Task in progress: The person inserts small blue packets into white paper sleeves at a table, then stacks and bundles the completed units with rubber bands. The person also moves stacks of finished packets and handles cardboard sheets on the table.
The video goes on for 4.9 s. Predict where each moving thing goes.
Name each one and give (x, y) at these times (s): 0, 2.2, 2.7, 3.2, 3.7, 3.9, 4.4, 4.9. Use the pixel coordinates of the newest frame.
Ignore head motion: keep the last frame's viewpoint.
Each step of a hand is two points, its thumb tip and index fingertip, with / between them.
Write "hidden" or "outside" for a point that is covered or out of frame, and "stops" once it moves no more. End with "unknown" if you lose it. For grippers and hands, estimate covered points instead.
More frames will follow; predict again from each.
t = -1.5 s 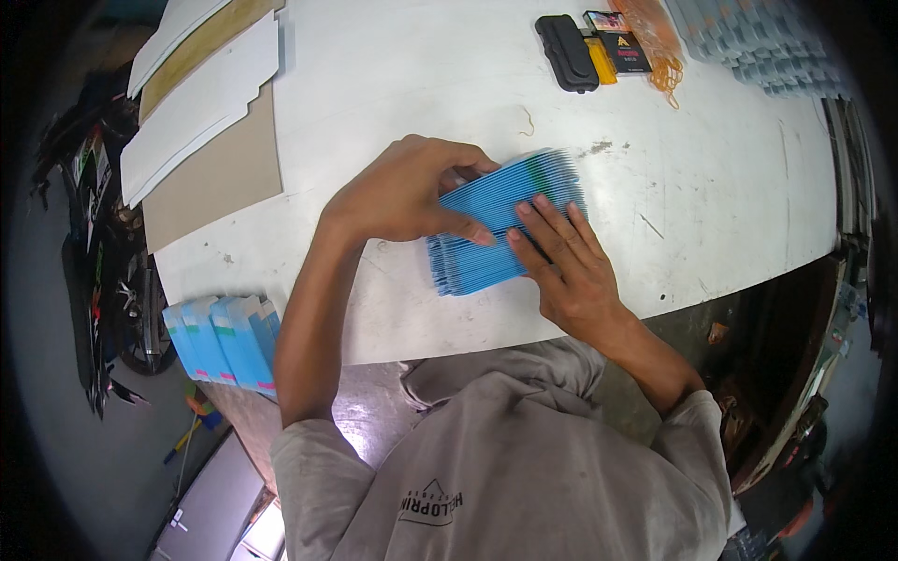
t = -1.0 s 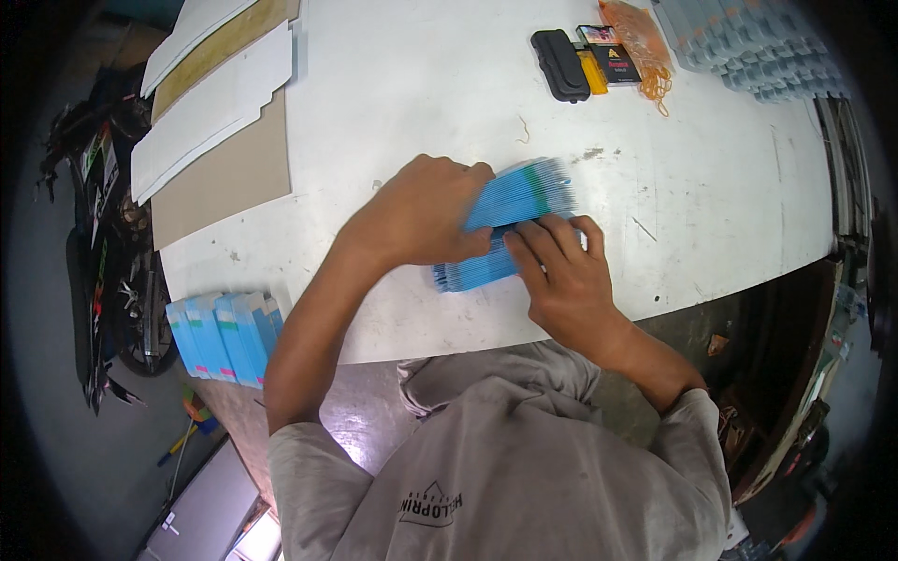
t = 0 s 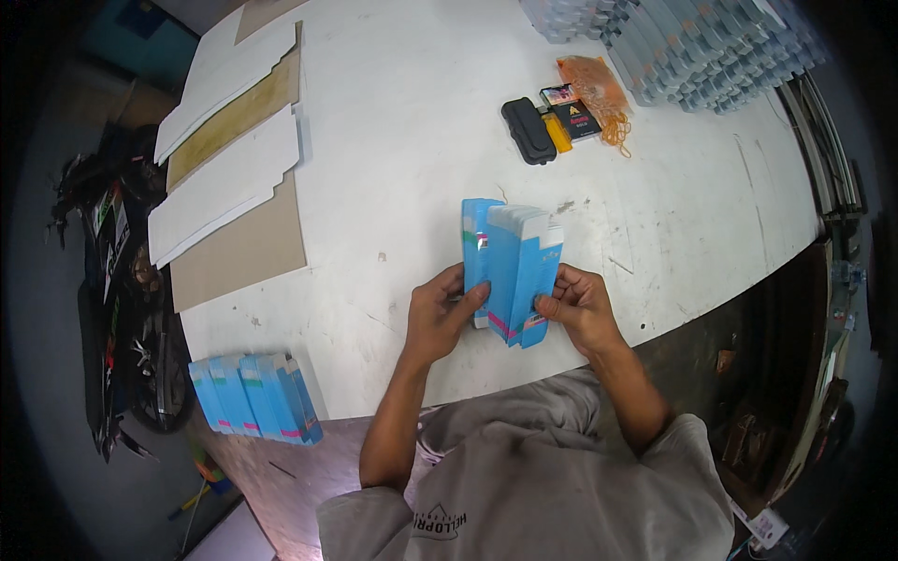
bundle of flat blue cartons: (512, 272) (508, 273) (514, 261) (487, 289) (453, 267) (455, 265) (508, 256) (482, 272)
orange rubber band: hidden (622, 154) (598, 202) (548, 289) (474, 305) (473, 299) hidden hidden
left hand: (484, 285)/(482, 266) (495, 302)/(484, 243) (506, 292)/(485, 239) (501, 327)/(482, 263) (468, 301)/(451, 251) (460, 292)/(449, 253) (506, 288)/(479, 219) (434, 335)/(399, 222)
right hand: (534, 296)/(528, 277) (632, 146)/(634, 145) (590, 284)/(582, 262) (530, 345)/(540, 230) (490, 353)/(505, 242) (493, 352)/(499, 260) (579, 284)/(581, 244) (542, 294)/(542, 220)

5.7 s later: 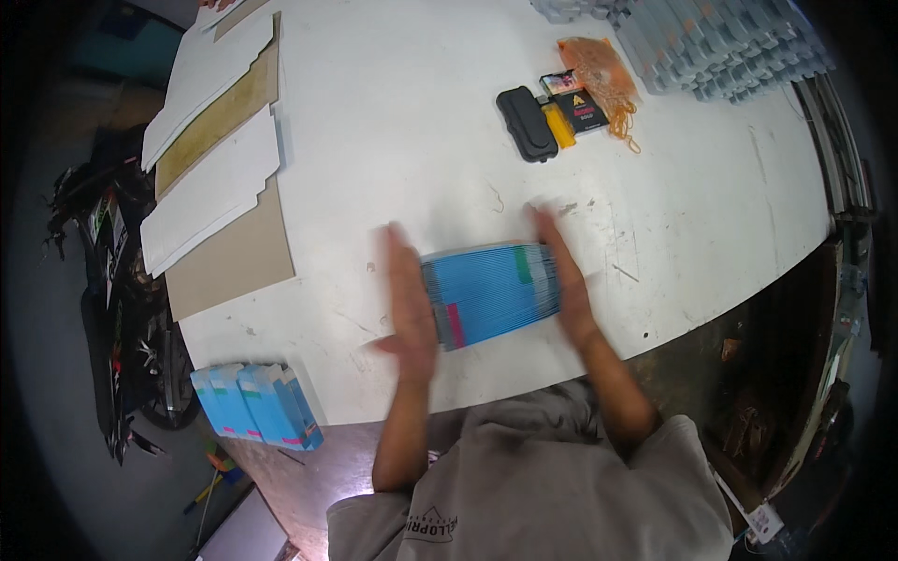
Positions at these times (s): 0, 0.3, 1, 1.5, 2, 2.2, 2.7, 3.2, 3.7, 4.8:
bundle of flat blue cartons: (491, 293) (483, 286) (491, 276) (489, 270) (485, 268) (485, 266) (487, 267) (488, 273) (477, 282) (482, 292)
left hand: (345, 367)/(355, 234) (356, 352)/(372, 228) (508, 308)/(461, 243) (506, 302)/(460, 240) (504, 301)/(460, 240) (504, 302)/(460, 240) (493, 301)/(456, 241) (482, 305)/(443, 241) (481, 347)/(417, 253) (381, 385)/(380, 254)
right hand: (605, 278)/(573, 180) (587, 274)/(542, 192) (501, 316)/(501, 309) (473, 350)/(465, 319) (483, 341)/(473, 336) (492, 336)/(480, 338) (511, 316)/(493, 323) (576, 302)/(566, 298) (538, 250)/(520, 217) (573, 300)/(547, 218)

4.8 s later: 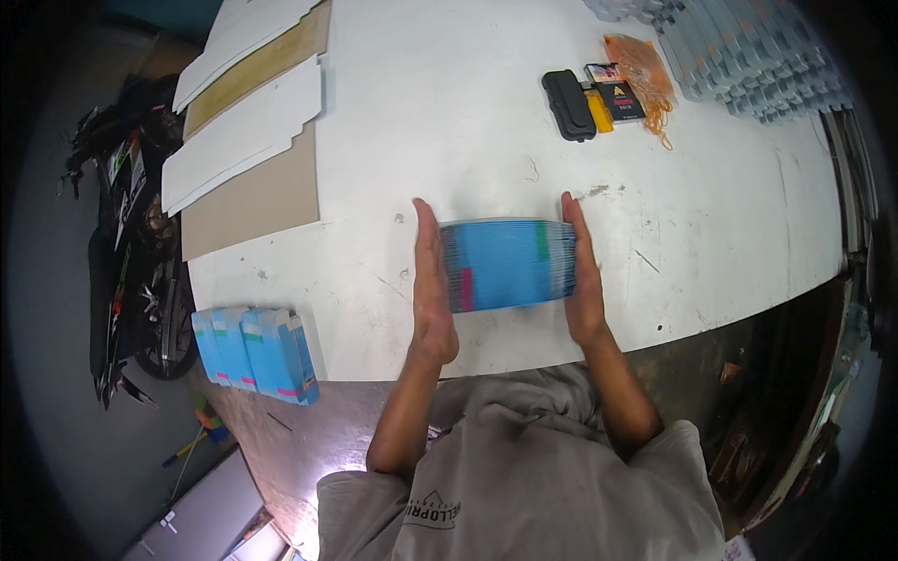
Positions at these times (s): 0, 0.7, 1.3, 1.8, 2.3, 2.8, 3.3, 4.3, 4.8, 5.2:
bundle of flat blue cartons: (507, 265) (505, 271) (505, 271) (586, 246) (533, 359) (567, 485) (498, 427) (475, 401) stops
bundle of flat blue cartons: (279, 355) (279, 355) (279, 355) (279, 355) (279, 355) (279, 355) (279, 355) (279, 355) (312, 346) (310, 341)
bundle of flat blue cartons: (233, 349) (233, 349) (233, 349) (233, 349) (233, 349) (233, 349) (233, 349) (233, 349) (277, 349) (276, 348)
bundle of flat blue cartons: (206, 346) (206, 346) (206, 346) (206, 346) (206, 346) (206, 346) (206, 346) (206, 346) (236, 345) (236, 348)
left hand: (401, 333)/(412, 211) (388, 311)/(390, 187) (519, 324)/(502, 207) (588, 312)/(548, 220) (487, 461)/(488, 335) (541, 486)/(533, 453) (498, 430)/(492, 402) (219, 348)/(201, 340) (286, 361)/(228, 344) (273, 359)/(218, 346)
right hand: (598, 278)/(578, 202) (600, 269)/(581, 197) (669, 266)/(631, 207) (633, 272)/(589, 234) (584, 418)/(591, 342) (563, 516)/(571, 455) (504, 437)/(515, 407) (281, 375)/(322, 329) (313, 374)/(346, 319) (314, 382)/(339, 322)

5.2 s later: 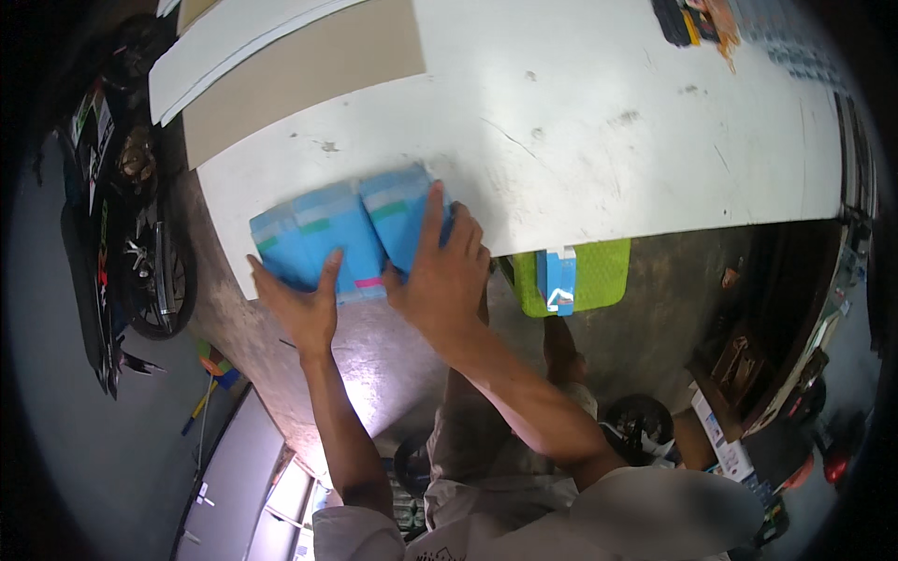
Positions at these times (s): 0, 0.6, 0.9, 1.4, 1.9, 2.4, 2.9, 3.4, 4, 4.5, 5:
bundle of flat blue cartons: (557, 280) (557, 280) (557, 280) (557, 280) (557, 280) (557, 280) (557, 280) (557, 280) (571, 269) (558, 265) (577, 272)
bundle of flat blue cartons: (404, 216) (564, 338) (603, 361) (569, 266) (590, 273) (590, 273) (590, 273) (590, 273) (600, 267) (588, 264) (608, 270)
bundle of flat blue cartons: (338, 238) (343, 240) (343, 240) (343, 240) (343, 240) (340, 264) (585, 339) (592, 270) (604, 257) (597, 258) (630, 269)
bundle of flat blue cartons: (283, 250) (289, 258) (289, 258) (289, 258) (283, 251) (294, 263) (455, 326) (513, 277) (533, 273) (526, 268) (550, 272)
left hand: (333, 254)/(251, 257) (569, 373)/(548, 311) (582, 356)/(578, 314) (423, 366)/(389, 327) (308, 257)/(266, 251) (319, 281)/(300, 253) (442, 353)/(437, 291) (497, 282)/(493, 259) (526, 268)/(515, 255) (519, 263)/(503, 251) (532, 344)/(516, 318)
right hand: (398, 270)/(446, 186) (561, 403)/(611, 343) (605, 390)/(605, 331) (573, 275)/(576, 259) (453, 273)/(458, 254) (360, 275)/(361, 248) (600, 381)/(582, 308) (595, 281)/(600, 262) (607, 260)/(608, 243) (600, 260)/(603, 242) (707, 302)/(702, 301)

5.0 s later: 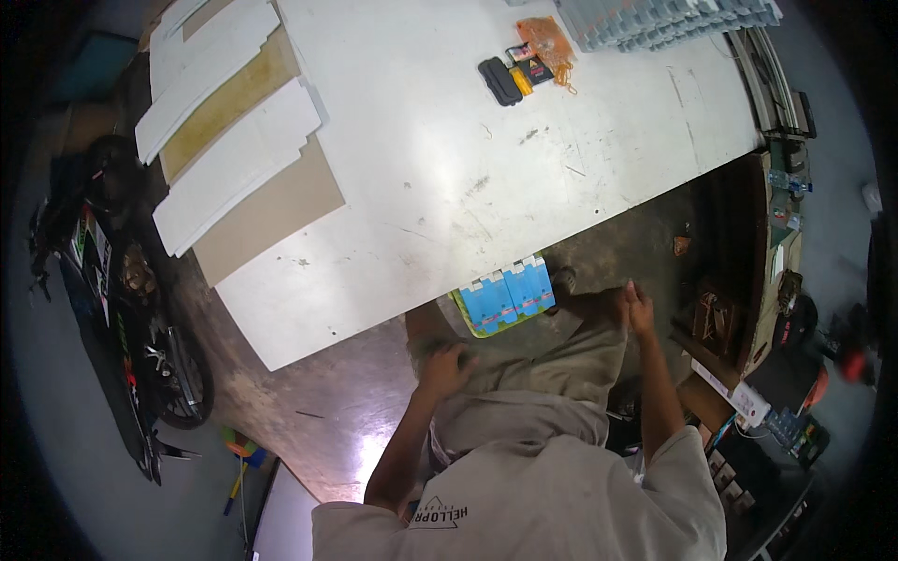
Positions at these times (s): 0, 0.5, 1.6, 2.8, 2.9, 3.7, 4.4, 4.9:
brown cardboard sheet: (268, 208) (268, 208) (268, 208) (304, 272) (309, 276) (342, 324) (539, 148) (621, 122)
fanned row of white carton blanks: (239, 164) (239, 164) (239, 164) (295, 219) (300, 222) (354, 266) (608, 171) (682, 180)
left hand: (476, 360)/(461, 345) (415, 279)/(401, 289) (404, 247)/(398, 277) (397, 258)/(362, 250) (406, 268)/(372, 259) (369, 350)/(366, 356) (491, 184)/(477, 167) (585, 110)/(574, 92)
right hand: (625, 284)/(627, 284) (559, 199)/(567, 192) (559, 168)/(569, 163) (524, 169)/(526, 162) (511, 168)/(513, 160) (409, 229)/(406, 223) (590, 251)/(593, 246) (615, 232)/(615, 223)

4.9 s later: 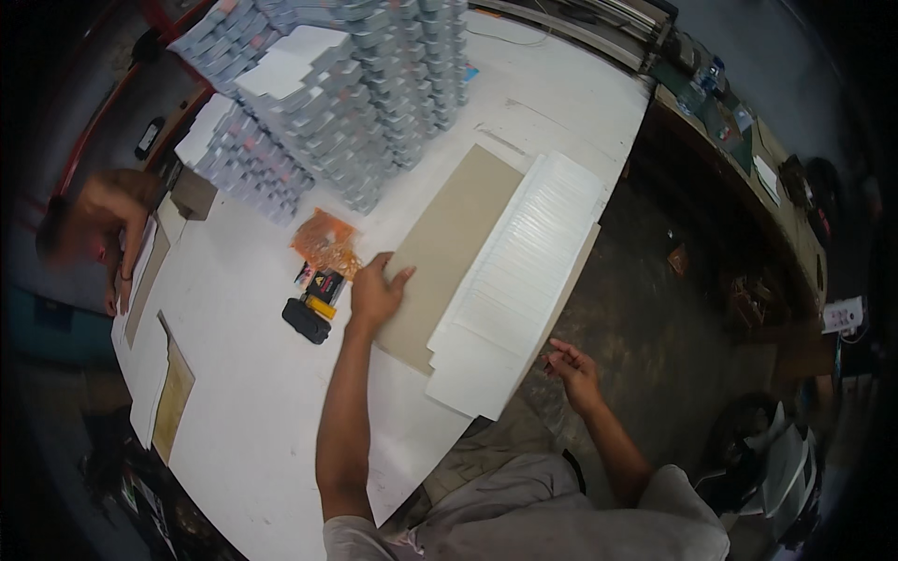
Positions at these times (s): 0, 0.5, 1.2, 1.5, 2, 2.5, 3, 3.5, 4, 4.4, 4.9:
brown cardboard sheet: (449, 252) (434, 223) (417, 164) (435, 191) (118, 246) outside (135, 47) (135, 47) hidden hidden hidden
fanned row of white carton blanks: (516, 285) (487, 299) stops
single blue and white carton blank: hidden hidden hidden hidden hidden hidden hidden hidden hidden (428, 400) (390, 426)
left hand: (412, 269)/(397, 257) (374, 232)/(352, 210) (332, 252)/(310, 219) (336, 282)/(306, 257) (185, 351)/(121, 329) outside (406, 506)/(401, 480) (414, 443)/(408, 436) outside/(476, 554) (417, 496)/(409, 481) (410, 447)/(406, 410)
right hand: (550, 357)/(550, 342) (557, 379)/(558, 370) (539, 381)/(547, 364) (563, 393)/(559, 347) (571, 273)/(585, 214) outside (310, 513)/(274, 490) (370, 542)/(343, 534) (471, 390)/(470, 368) (438, 415)/(435, 393) (412, 424)/(414, 420)

